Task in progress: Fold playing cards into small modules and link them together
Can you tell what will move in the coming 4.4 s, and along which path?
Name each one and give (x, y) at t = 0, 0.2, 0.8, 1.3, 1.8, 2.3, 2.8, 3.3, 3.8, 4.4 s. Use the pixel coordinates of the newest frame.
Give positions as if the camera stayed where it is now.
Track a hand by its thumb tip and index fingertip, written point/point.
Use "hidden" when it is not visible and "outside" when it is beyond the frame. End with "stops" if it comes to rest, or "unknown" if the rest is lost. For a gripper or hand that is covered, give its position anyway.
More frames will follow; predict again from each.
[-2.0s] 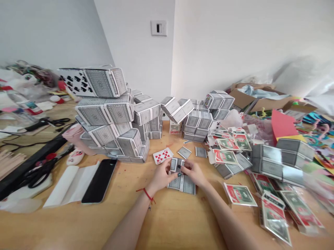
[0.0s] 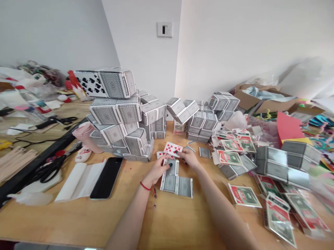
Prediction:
linked grey-backed playing card module: (175, 181) (172, 167) (169, 158) (168, 157) (167, 157) (166, 158) (168, 160) (173, 162) (177, 163) (176, 176)
red hearts playing card: (173, 149) (183, 152) (196, 159) (194, 160) (190, 161) (188, 163) (188, 164) (190, 166) (196, 161) (191, 163)
left hand: (170, 167)/(172, 160) (162, 157)/(160, 151) (161, 157)/(156, 149) (161, 156)/(155, 149) (160, 155)/(155, 149) (159, 156)/(154, 149) (161, 157)/(156, 150) (164, 158)/(161, 152) (163, 157)/(165, 156) (173, 166)/(173, 162)
right hand: (177, 153)/(179, 156) (187, 155)/(186, 158) (200, 164)/(202, 165) (196, 165)/(199, 166) (191, 167)/(192, 167) (190, 168)/(191, 169) (190, 168)/(191, 168) (189, 168)/(192, 169) (194, 163)/(196, 165) (192, 163)/(190, 166)

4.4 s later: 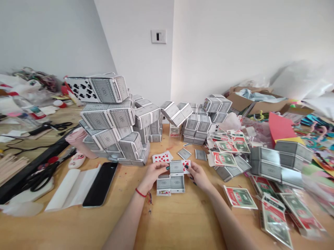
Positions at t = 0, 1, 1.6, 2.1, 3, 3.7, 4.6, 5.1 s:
linked grey-backed playing card module: (172, 179) (170, 181) (172, 185) (170, 187) (173, 190) (173, 191) (165, 195) (172, 189)
left hand: (168, 169)/(168, 166) (170, 171)/(168, 169) (171, 175)/(167, 174) (170, 168)/(169, 170) (173, 169)/(173, 171) (174, 172)/(173, 171) (172, 170)/(172, 172) (163, 163)/(169, 165)
right hand: (187, 166)/(185, 169) (183, 167)/(186, 175) (181, 169)/(181, 174) (178, 171)/(180, 177) (177, 173)/(181, 173) (181, 174)/(179, 175) (171, 177)/(174, 183) (178, 173)/(180, 179)

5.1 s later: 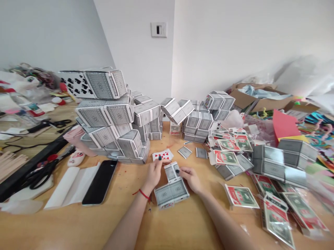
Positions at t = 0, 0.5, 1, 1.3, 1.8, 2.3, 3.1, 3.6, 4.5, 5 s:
linked grey-backed playing card module: (172, 187) (179, 175) (179, 176) (176, 174) (185, 178) (182, 177) (179, 176) stops
red hearts playing card: (162, 156) (164, 156) (163, 158) (167, 158) (167, 160) (169, 162) (167, 161) stops
left hand: (163, 161)/(170, 164) (160, 164)/(166, 160) (158, 161)/(163, 161) (161, 161)/(163, 156) (165, 162)/(163, 156) (168, 164)/(169, 157) (166, 163)/(167, 157) (167, 164)/(167, 157) (168, 164)/(167, 156) (167, 167)/(167, 159)
right hand: (178, 172)/(180, 178) (188, 165)/(186, 162) (188, 165)/(187, 164) (187, 166)/(185, 165) (187, 165)/(185, 159) (187, 164)/(185, 161) stops

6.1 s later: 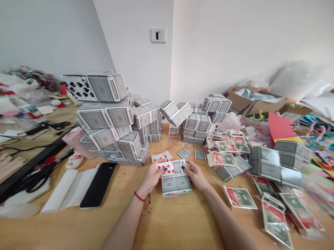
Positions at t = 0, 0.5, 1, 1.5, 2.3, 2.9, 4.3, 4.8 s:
left hand: (166, 171)/(167, 161) (167, 171)/(168, 161) (168, 172)/(168, 162) (169, 171)/(169, 162) (171, 171)/(171, 163) (168, 171)/(167, 172) (169, 171)/(168, 172) (172, 170)/(173, 173)

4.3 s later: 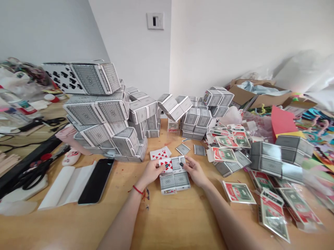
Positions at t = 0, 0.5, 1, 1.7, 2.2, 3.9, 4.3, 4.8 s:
red hearts playing card: (165, 165) (169, 167) (169, 166) (171, 166) (169, 167) (171, 166) (174, 165) (177, 166)
left hand: (167, 167)/(166, 169) (171, 167)/(172, 169) (173, 167)/(174, 169) (172, 168)/(168, 173) (171, 168)/(168, 173) (174, 164)/(167, 171) (172, 164)/(171, 170) (176, 165)/(180, 164)

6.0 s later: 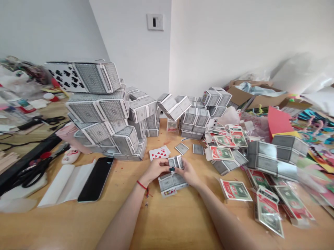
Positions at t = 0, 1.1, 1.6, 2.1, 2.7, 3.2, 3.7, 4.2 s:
linked grey-backed playing card module: (173, 178) (174, 189) (168, 163) (169, 160) (169, 157) (168, 158) (176, 168) (185, 168)
red hearts playing card: (159, 153) (159, 153) hidden hidden (181, 150) (181, 157) hidden hidden
left hand: (173, 170)/(172, 169) (171, 178)/(172, 173) (159, 158)/(158, 152) (159, 157)/(157, 150) (157, 157)/(155, 150) (157, 156)/(157, 150) (166, 161)/(163, 152) (167, 164)/(166, 153)
right hand: (173, 169)/(175, 163) (173, 169)/(174, 176) (175, 157)/(174, 159) (168, 156)/(168, 155) (183, 154)/(184, 158) (183, 160)/(183, 166) (184, 160)/(179, 164) (189, 157)/(182, 161)

